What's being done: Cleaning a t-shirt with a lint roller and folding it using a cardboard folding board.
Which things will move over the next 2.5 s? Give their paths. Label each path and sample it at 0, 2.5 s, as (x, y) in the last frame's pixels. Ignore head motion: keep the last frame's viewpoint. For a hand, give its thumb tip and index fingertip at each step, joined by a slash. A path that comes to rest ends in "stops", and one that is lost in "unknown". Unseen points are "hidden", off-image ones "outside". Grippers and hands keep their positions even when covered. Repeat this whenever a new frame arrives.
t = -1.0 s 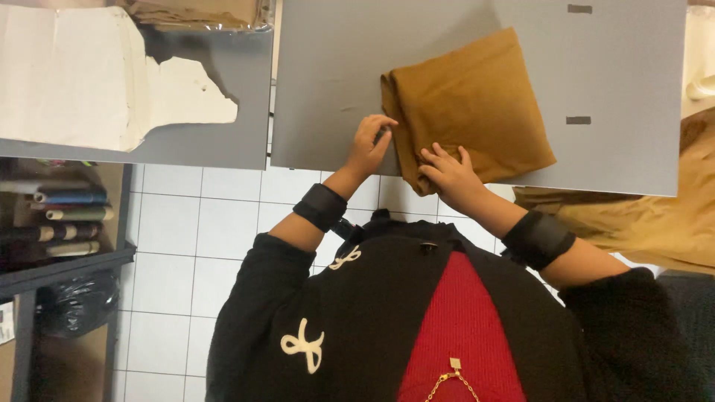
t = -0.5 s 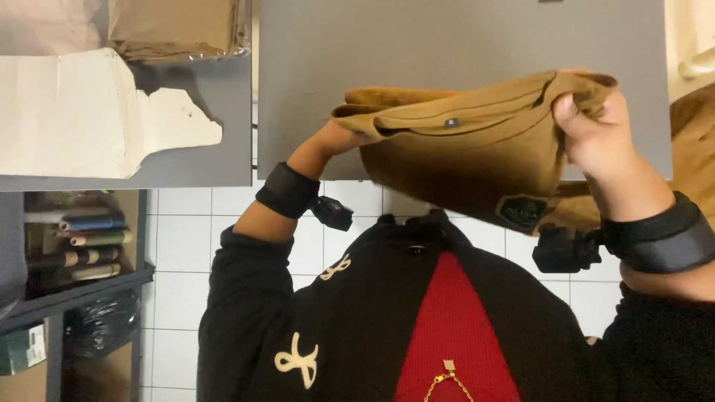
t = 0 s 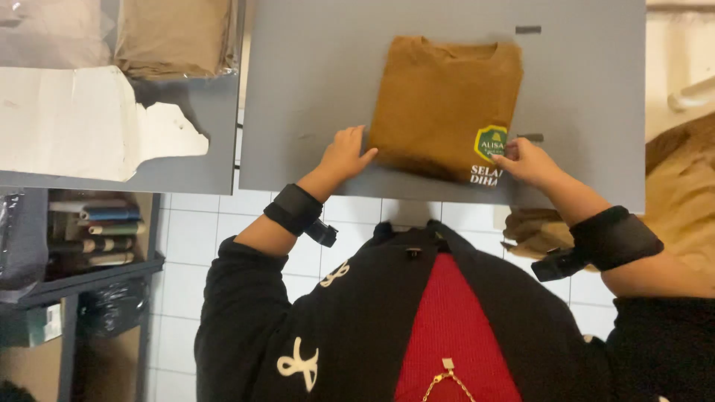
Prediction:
folded mustard-brown t-shirt: (445, 109) (480, 128)
left hand: (374, 154)/(363, 128) outside
right hand: (494, 159)/(512, 144) (467, 174)/(479, 163)

